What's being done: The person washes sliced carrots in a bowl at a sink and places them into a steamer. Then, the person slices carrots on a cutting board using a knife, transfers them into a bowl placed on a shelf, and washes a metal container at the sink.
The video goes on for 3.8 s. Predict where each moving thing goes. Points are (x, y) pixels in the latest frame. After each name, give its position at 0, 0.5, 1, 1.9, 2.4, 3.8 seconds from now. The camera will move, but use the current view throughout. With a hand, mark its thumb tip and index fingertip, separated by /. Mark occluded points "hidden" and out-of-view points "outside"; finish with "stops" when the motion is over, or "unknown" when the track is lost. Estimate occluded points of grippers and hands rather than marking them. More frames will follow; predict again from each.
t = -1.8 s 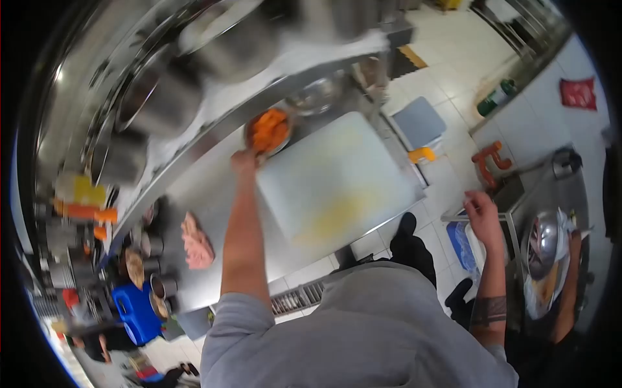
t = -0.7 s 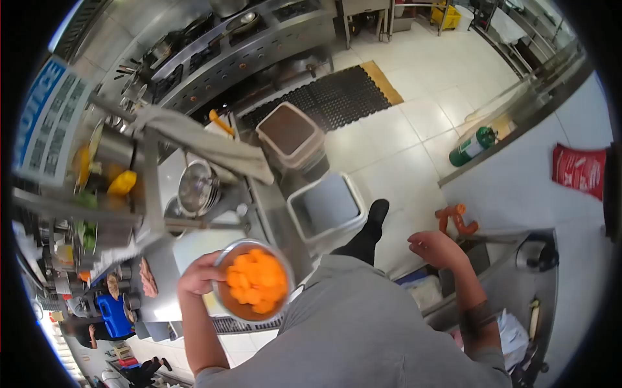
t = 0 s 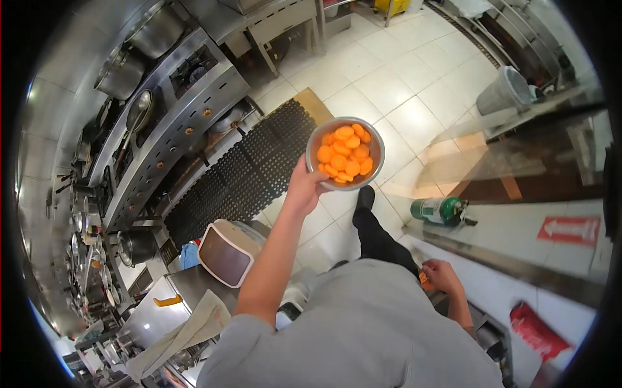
steel bowl of sliced carrots: (345, 153) (335, 53) outside outside outside outside
left hand: (326, 177)/(320, 151) (327, 61)/(317, 53) outside outside outside outside
right hand: (424, 266)/(424, 263) (411, 59)/(411, 62) outside outside outside outside

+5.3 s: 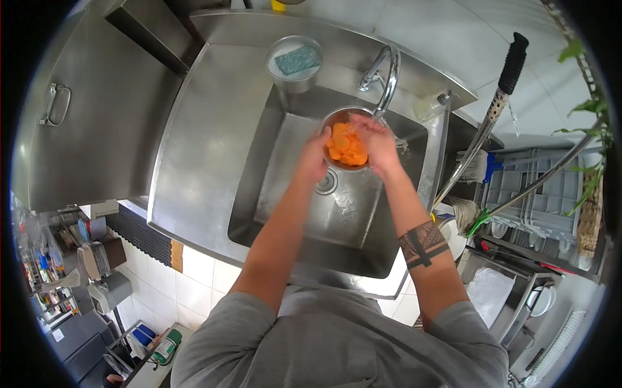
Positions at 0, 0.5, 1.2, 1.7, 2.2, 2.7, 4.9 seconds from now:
steel bowl of sliced carrots: (350, 140) (354, 143) (345, 156) (293, 219) (174, 253) (95, 249) hidden
steel steamer drawer: hidden hidden hidden hidden (75, 200) (75, 252) hidden
left hand: (330, 127)/(336, 124) (330, 127)/(336, 127) (318, 139)/(329, 139) (142, 203)/(149, 200) (65, 204)/(68, 199) (72, 261)/(74, 252) (116, 321)/(118, 321)
right hand: (358, 126)/(352, 118) (391, 97)/(387, 96) (386, 114)/(381, 117) (320, 229)/(319, 224) (187, 274)/(188, 267) (99, 261)/(101, 253) (92, 267)/(94, 267)

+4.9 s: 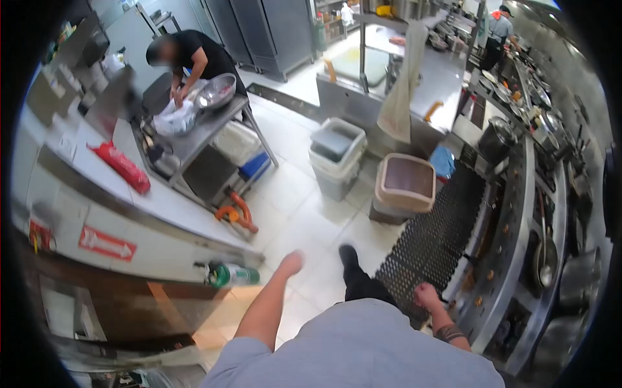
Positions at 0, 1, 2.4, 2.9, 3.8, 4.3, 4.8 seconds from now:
white towel: (401, 92) (345, 44) (359, 11) (359, 11) (359, 11) (349, 8) (346, 28)
short carrot chunk: hidden hidden outside outside (372, 50) stops
longer carrot chunk: hidden hidden outside outside (365, 53) stops
left hand: (301, 260)/(299, 261) (263, 64)/(263, 67) (372, 4)/(374, 4) outside (383, 42)/(389, 42) (404, 40)/(411, 41) (375, 37)/(380, 36)
right hand: (416, 291)/(414, 296) (320, 45)/(324, 53) (383, 3)/(386, 3) outside (352, 30)/(353, 32) (328, 49)/(326, 51) (321, 61)/(318, 65)

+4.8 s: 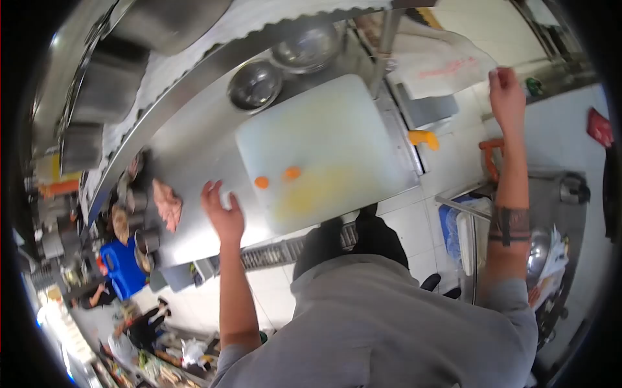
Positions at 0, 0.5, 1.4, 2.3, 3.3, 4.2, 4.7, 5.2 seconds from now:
yellow-handled chef's knife: (416, 138) (439, 161) (349, 203) (365, 215) (358, 193) (354, 198) (365, 202) (372, 209)
longer carrot chunk: (292, 174) (310, 186) (319, 189) (308, 161) (321, 187) stops
small carrot offcut: hidden hidden hidden hidden hidden (332, 164) (329, 132) hidden
left hand: (230, 196)/(222, 182) (308, 190)/(307, 178) (317, 197)/(320, 191) (346, 181)/(353, 176) (319, 195)/(323, 186) (328, 194)/(326, 187) (327, 131)/(325, 129) (456, 71)/(456, 60)
right hand: (492, 71)/(497, 71) (454, 180)/(450, 172) (387, 229)/(387, 221) (396, 233)/(393, 214) (386, 222)/(392, 219) (387, 221)/(387, 215) (397, 227)/(398, 223) (395, 232)/(395, 227)

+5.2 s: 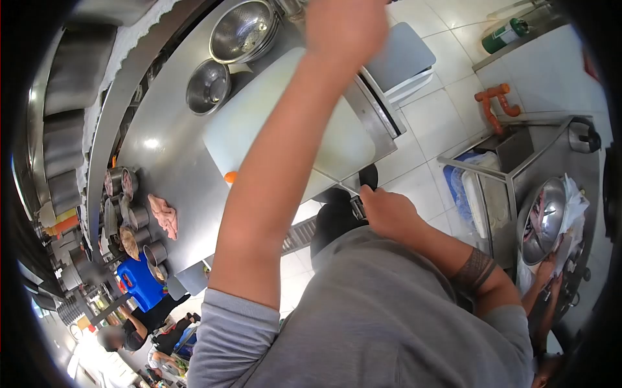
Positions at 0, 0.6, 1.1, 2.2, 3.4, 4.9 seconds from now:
yellow-handled chef's knife: (342, 184) (347, 185) (331, 181) (315, 177) (305, 180) (301, 183)
left hand: (379, 4)/outside (269, 190)/(264, 182) (284, 177)/(280, 170) (289, 176)/(286, 169) (283, 176)/(281, 171) (276, 180)/(275, 172)
right hand: (372, 206)/(371, 201) (372, 203)/(376, 198) (366, 205)/(372, 201) (354, 197)/(354, 194) (342, 200)/(342, 196) (341, 208)/(341, 202)

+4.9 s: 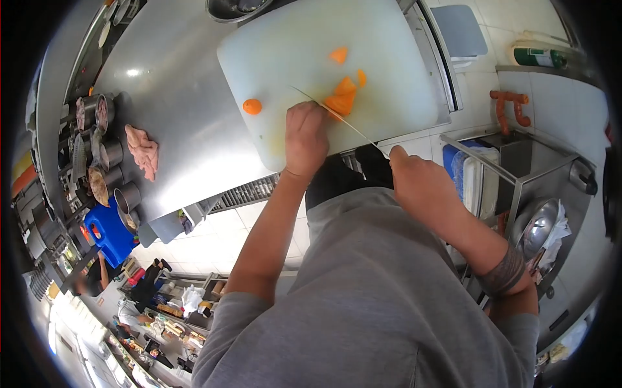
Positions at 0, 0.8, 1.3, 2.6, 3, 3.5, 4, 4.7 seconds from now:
yellow-handled chef's knife: (358, 132) (354, 127) (356, 128) (354, 124) (358, 130) (355, 128) (357, 129) (413, 117)
longer carrot chunk: (329, 113) (324, 114) (320, 113) (322, 107) (321, 108) (321, 109) (320, 107) (307, 68)
left hand: (318, 121)/(323, 110) (314, 120)/(320, 111) (313, 120)/(318, 111) (313, 114)/(319, 107) (315, 114)/(319, 108) (316, 113)/(319, 108) (316, 114)/(319, 109) (299, 120)/(296, 112)
right hand: (405, 173)/(405, 167) (397, 164)/(396, 157) (405, 167)/(403, 160) (382, 154)/(393, 153) (390, 162)/(397, 162) (387, 159)/(398, 158) (387, 160)/(397, 160) (429, 152)/(440, 154)

